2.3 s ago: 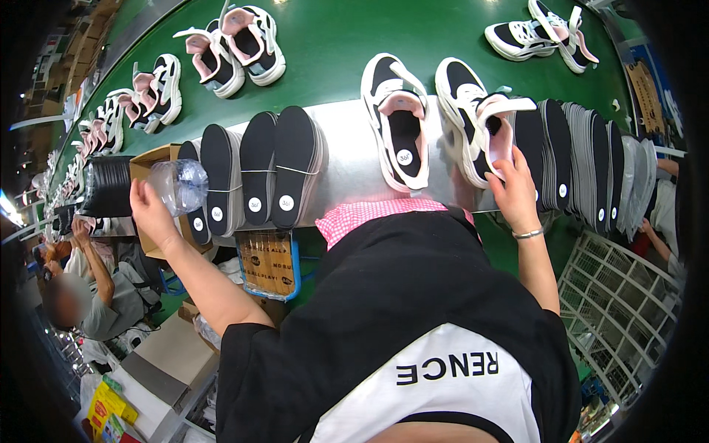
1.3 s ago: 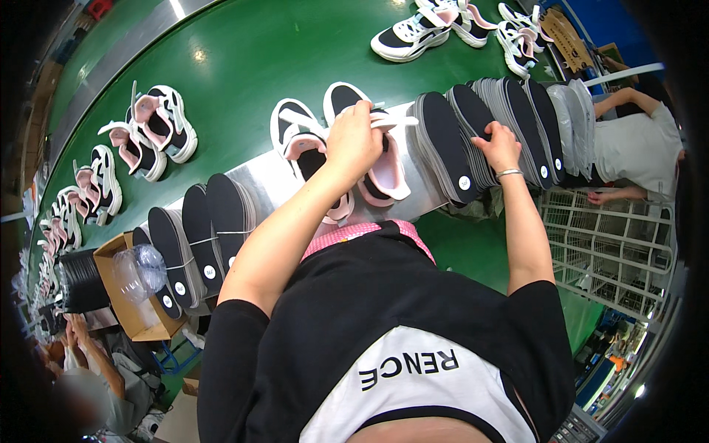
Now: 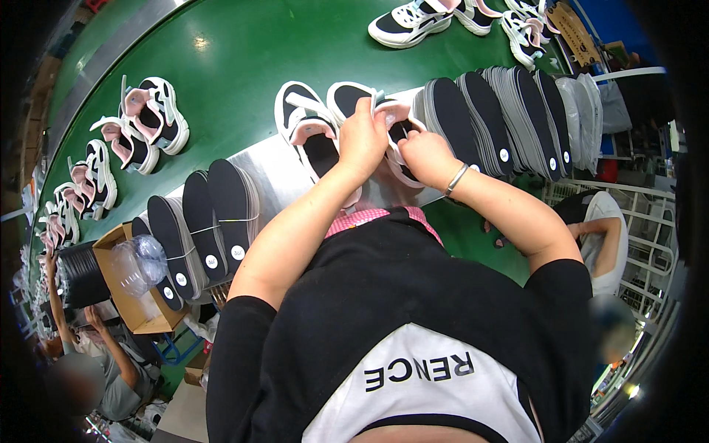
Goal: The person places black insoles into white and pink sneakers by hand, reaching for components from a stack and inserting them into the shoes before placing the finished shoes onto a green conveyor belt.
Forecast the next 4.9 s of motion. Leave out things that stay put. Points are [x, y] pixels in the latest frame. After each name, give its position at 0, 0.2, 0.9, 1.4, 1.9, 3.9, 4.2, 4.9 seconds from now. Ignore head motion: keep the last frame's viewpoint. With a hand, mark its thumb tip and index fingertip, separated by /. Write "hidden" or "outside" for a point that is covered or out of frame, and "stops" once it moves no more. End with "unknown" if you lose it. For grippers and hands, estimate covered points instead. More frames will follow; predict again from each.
white, black and pink sneaker: [310, 135] [310, 135] [310, 135] [310, 135] [310, 135] [323, 132] [333, 104] [213, 72]
white, black and pink sneaker: [382, 131] [383, 130] [385, 131] [385, 136] [384, 132] [402, 137] [390, 124] [269, 66]
white, black and pink sneaker: [410, 24] [410, 24] [410, 24] [410, 24] [410, 24] [410, 24] [410, 24] [388, 37]
white, black and pink sneaker: [474, 13] [474, 13] [474, 13] [474, 13] [474, 13] [474, 13] [474, 13] outside
black insole: [400, 138] [401, 135] [405, 136] [406, 152] [408, 146] [417, 151] [391, 143] [269, 76]
left hand: [382, 114]/[371, 106] [384, 115]/[374, 106] [388, 112]/[377, 102] [377, 131]/[367, 116] [387, 121]/[377, 113] [411, 170]/[360, 114] [377, 135]/[357, 95] [355, 154]/[345, 129]
right hand: [405, 151]/[406, 148] [402, 152]/[401, 149] [419, 169]/[421, 164] [432, 142]/[425, 132] [425, 179]/[422, 175] unknown

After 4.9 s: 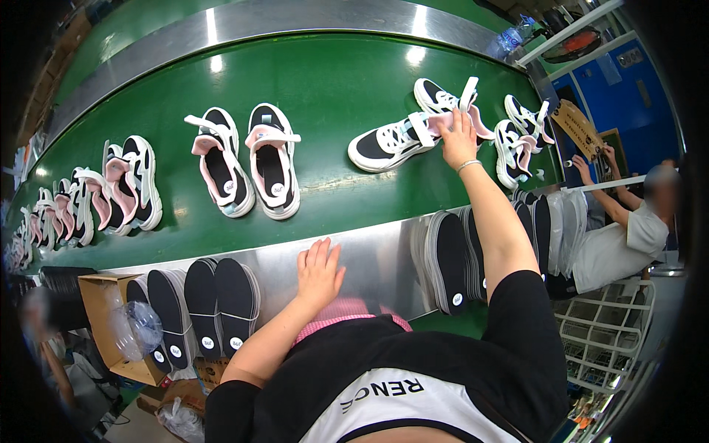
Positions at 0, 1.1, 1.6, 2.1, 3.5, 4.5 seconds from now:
white, black and pink sneaker: [393, 143] [356, 255] [333, 258] [362, 251] [380, 252] [387, 257]
white, black and pink sneaker: [449, 107] [409, 224] [396, 245] [422, 246] [457, 261] [457, 261]
black insole: hidden hidden [462, 257] [462, 257] [395, 258] [396, 255]
left hand: [342, 268]/[337, 245] [267, 189]/[273, 177] [259, 181]/[264, 173] [270, 174]/[276, 165] [382, 239]/[378, 230] [383, 257]/[381, 237]
right hand: [449, 142]/[445, 127] [385, 267]/[410, 251] [371, 313]/[385, 300] [391, 306]/[400, 295] [393, 275]/[393, 269] [393, 272]/[391, 271]

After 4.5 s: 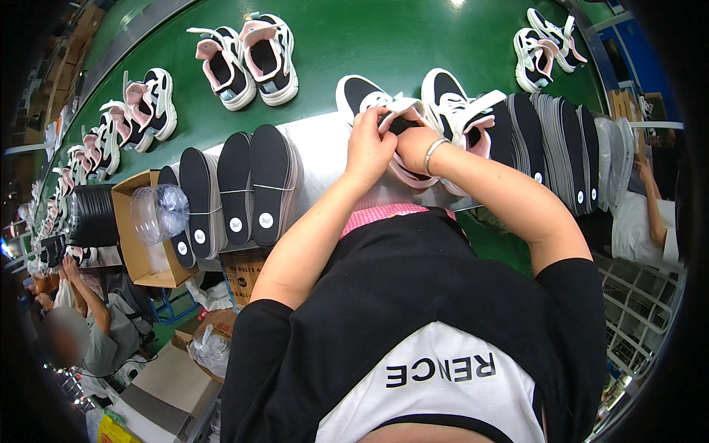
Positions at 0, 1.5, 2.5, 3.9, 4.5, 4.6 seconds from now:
white, black and pink sneaker: [385, 125] [404, 120] [404, 113] stops
white, black and pink sneaker: [456, 122] [456, 122] [470, 134] stops
black insole: [399, 127] [415, 135] [406, 135] stops
black insole: [528, 135] [528, 135] [528, 135] [557, 148] [510, 152] [509, 151]
left hand: [388, 134]/[384, 112] [406, 114]/[399, 105] [471, 129]/[465, 109] [478, 106]/[462, 103] [476, 113]/[463, 109] [477, 113]/[463, 109]
right hand: [402, 155]/[402, 156] [427, 180]/[424, 180] [502, 176]/[521, 153] [558, 145]/[555, 154] [516, 170]/[523, 155] [515, 169]/[522, 157]

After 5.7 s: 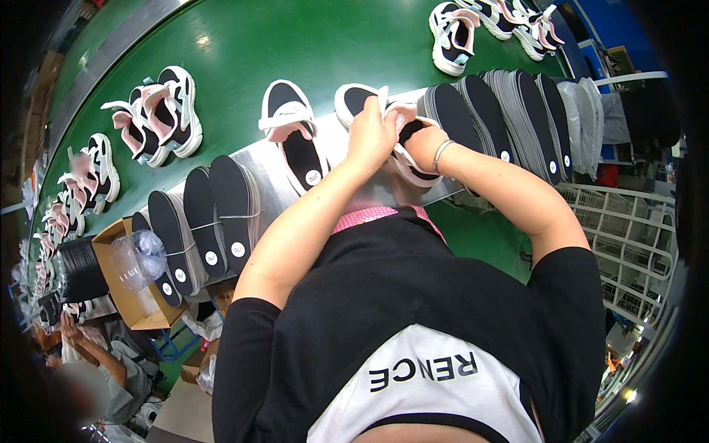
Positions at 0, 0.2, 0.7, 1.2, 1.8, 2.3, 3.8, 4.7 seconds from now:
white, black and pink sneaker: [294, 135] [294, 135] [294, 135] [294, 135] [294, 135] [294, 135] [294, 135] [289, 86]
white, black and pink sneaker: [388, 133] [387, 131] [394, 142] [399, 137] [405, 140] [406, 140] [426, 141] [355, 97]
black insole: [302, 158] [302, 158] [302, 158] [302, 158] [302, 158] [302, 158] [302, 158] [299, 81]
black insole: [409, 134] [411, 139] [415, 158] [419, 150] [424, 147] [426, 144] hidden [342, 107]
left hand: [394, 113]/[380, 112] [392, 112]/[379, 112] [381, 133]/[372, 128] [396, 125]/[386, 123] [410, 119]/[404, 121] [409, 117]/[406, 122] [226, 151]/[221, 144] [324, 95]/[308, 59]
right hand: [417, 158]/[418, 155] [433, 180]/[432, 175] [441, 150]/[435, 142] [430, 186]/[427, 181] [421, 169]/[423, 169] [423, 167]/[425, 166] [475, 152]/[472, 139] [436, 123]/[432, 110]

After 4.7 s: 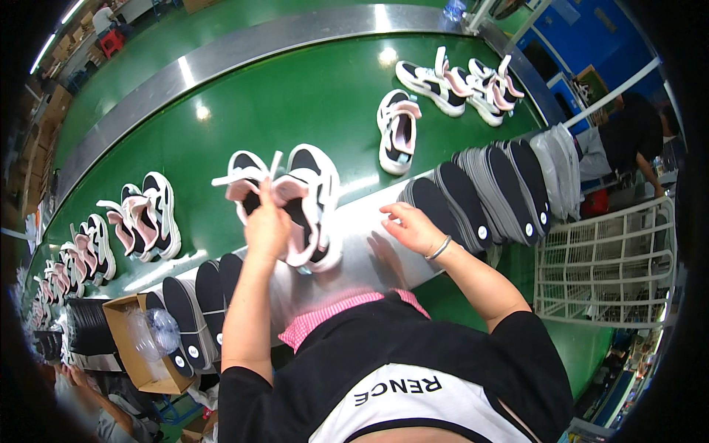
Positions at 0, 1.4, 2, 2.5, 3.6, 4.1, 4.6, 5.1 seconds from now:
white, black and pink sneaker: [254, 197] [213, 165] stops
white, black and pink sneaker: [311, 206] [260, 166] stops
white, black and pink sneaker: [398, 131] [399, 95] [345, 228] [357, 237] [351, 240] [355, 243] [357, 238] [363, 241]
white, black and pink sneaker: [433, 86] [425, 83] [390, 211] [408, 222] stops
black insole: [251, 206] [211, 163] stops
black insole: [297, 219] [258, 166] stops
black insole: [434, 210] [434, 210] [434, 210] [452, 199] [380, 244] [369, 233] [372, 225] [378, 242]
left hand: [279, 212]/[262, 179] [361, 230]/[352, 212] [358, 248]/[341, 223] [351, 236]/[328, 212] [345, 211]/[331, 211] [357, 238]/[341, 215] stops
right hand: [384, 225]/[383, 211] [413, 106]/[421, 106] [373, 284]/[378, 265] [450, 225]/[462, 210] [409, 265]/[411, 251] [373, 252]/[376, 250] [381, 250]/[378, 247] [400, 267]/[400, 263]

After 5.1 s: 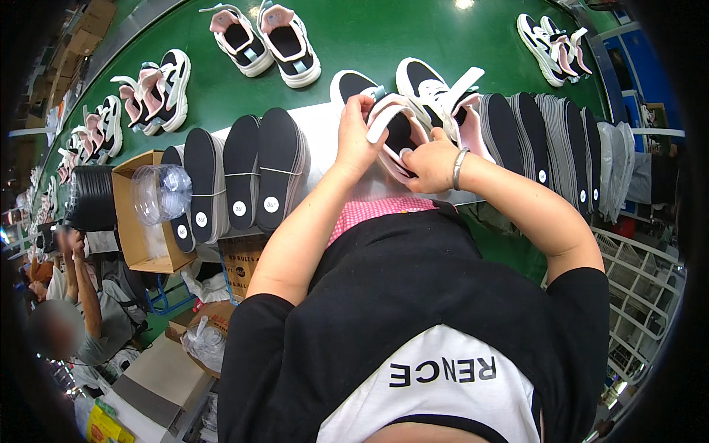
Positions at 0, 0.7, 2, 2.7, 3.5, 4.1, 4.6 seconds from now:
white, black and pink sneaker: [383, 125] [403, 102] stops
white, black and pink sneaker: [442, 107] [460, 112] [457, 117] [455, 118] [459, 118] [467, 118] [469, 120]
black insole: [533, 135] [533, 135] [469, 136] [463, 130] [466, 127] [472, 140] [468, 143]
left hand: [383, 129]/[370, 104] [361, 113]/[348, 80] [455, 107]/[444, 100] [456, 111]/[446, 102] [460, 112]/[452, 99] [454, 117]/[445, 107] [460, 112]/[450, 104]
right hand: [417, 178]/[419, 174] [467, 166]/[472, 155] [475, 165]/[482, 154] [465, 151]/[468, 150] [470, 156]/[468, 154] [486, 162]/[480, 150] [480, 181]/[477, 176]

